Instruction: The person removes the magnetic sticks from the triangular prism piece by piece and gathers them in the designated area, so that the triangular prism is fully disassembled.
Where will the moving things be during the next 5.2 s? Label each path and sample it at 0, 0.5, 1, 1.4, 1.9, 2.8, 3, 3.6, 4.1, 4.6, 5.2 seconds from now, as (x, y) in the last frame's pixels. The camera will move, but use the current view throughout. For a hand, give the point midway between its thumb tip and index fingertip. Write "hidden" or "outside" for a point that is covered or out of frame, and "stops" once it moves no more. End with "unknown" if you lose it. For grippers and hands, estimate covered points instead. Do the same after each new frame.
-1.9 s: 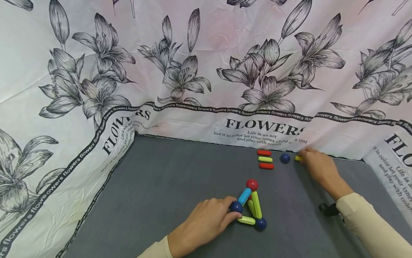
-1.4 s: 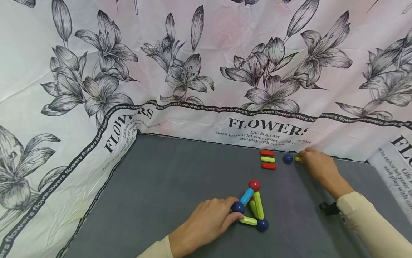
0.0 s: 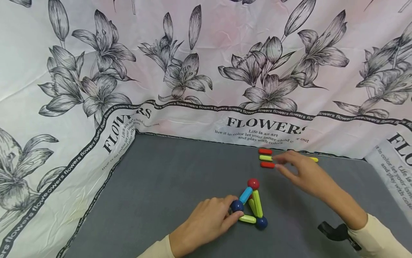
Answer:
red magnetic ball: (254, 183) (256, 185) (259, 203) (259, 204) (259, 205) (259, 206) (260, 207) (266, 207) (274, 199) (291, 180) (291, 170)
short light blue magnetic stick: (246, 195) (245, 195) (243, 201) stops
long lime green magnetic stick: (257, 204) (258, 208) (248, 225) stops
magnetic stick and ball prism structure: (249, 210) (248, 211) (242, 216) (241, 218) stops
left hand: (243, 209) (241, 207) (236, 198) stops
right hand: (276, 164) (253, 187) (255, 204) (254, 207) (254, 206) (253, 207) (251, 207) (256, 207) (266, 198) (287, 179) (291, 172)

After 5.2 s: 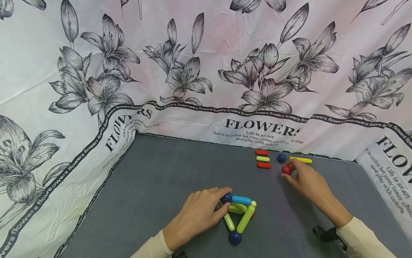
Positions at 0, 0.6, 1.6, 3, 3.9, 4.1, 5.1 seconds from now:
short light blue magnetic stick: (241, 200) (241, 200) (241, 200) (240, 201) (246, 194) (249, 193) (269, 175)
right hand: (286, 172) (285, 168) (273, 170) (235, 201) (241, 196) (244, 195) (270, 177)

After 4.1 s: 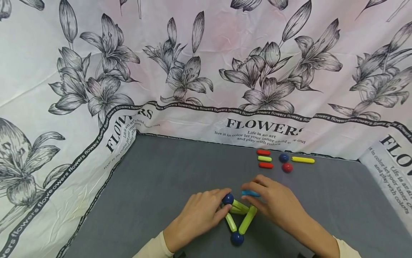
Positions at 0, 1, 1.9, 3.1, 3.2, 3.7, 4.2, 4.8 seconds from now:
short light blue magnetic stick: (250, 193) (271, 175) (268, 173) stops
right hand: (246, 196) (272, 177) (269, 174) (268, 172) (268, 172) (264, 188) (255, 209) (253, 210)

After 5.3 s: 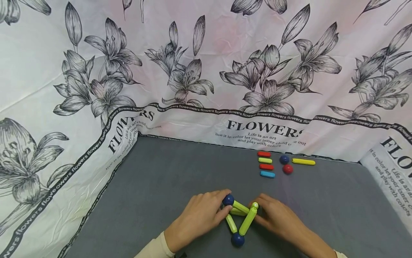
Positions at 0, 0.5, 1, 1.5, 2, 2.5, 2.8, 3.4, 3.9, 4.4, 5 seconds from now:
short lime green magnetic stick: (255, 205) (255, 205) (256, 205) (259, 205) (263, 199) (271, 195) (272, 191) (270, 186) (270, 184) (268, 182) (268, 182)
right hand: (253, 211) (253, 210) (253, 210) (256, 209) (258, 202) (266, 193) (271, 191) (274, 189) (274, 185) stops

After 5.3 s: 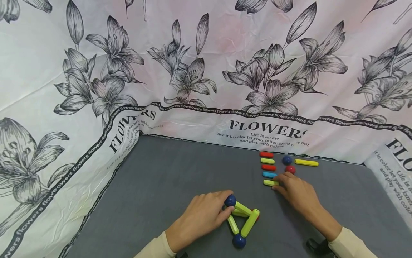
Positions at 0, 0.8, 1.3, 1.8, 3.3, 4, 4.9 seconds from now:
long lime green magnetic stick: (250, 223) (250, 223) (249, 223) (246, 229) (238, 243) (280, 205) (318, 182)
right hand: (276, 184) (258, 214) (247, 234) (245, 238) (240, 246) (279, 212) (324, 186)

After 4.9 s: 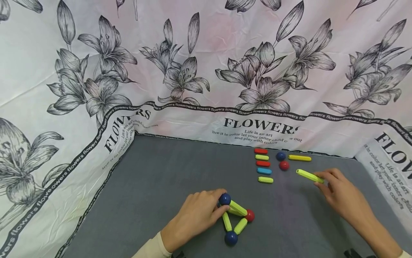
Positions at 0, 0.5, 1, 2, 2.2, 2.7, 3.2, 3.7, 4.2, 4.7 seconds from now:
long lime green magnetic stick: (310, 176) (308, 168) (304, 167) stops
left hand: (231, 200) (231, 200) (231, 201) (230, 200) (231, 200) (231, 200) (231, 200) (228, 205) (225, 208) (223, 210)
right hand: (316, 180) (314, 170) (311, 168) (309, 166) (309, 167) (308, 166) (284, 177) (263, 191) (240, 195) (223, 201)

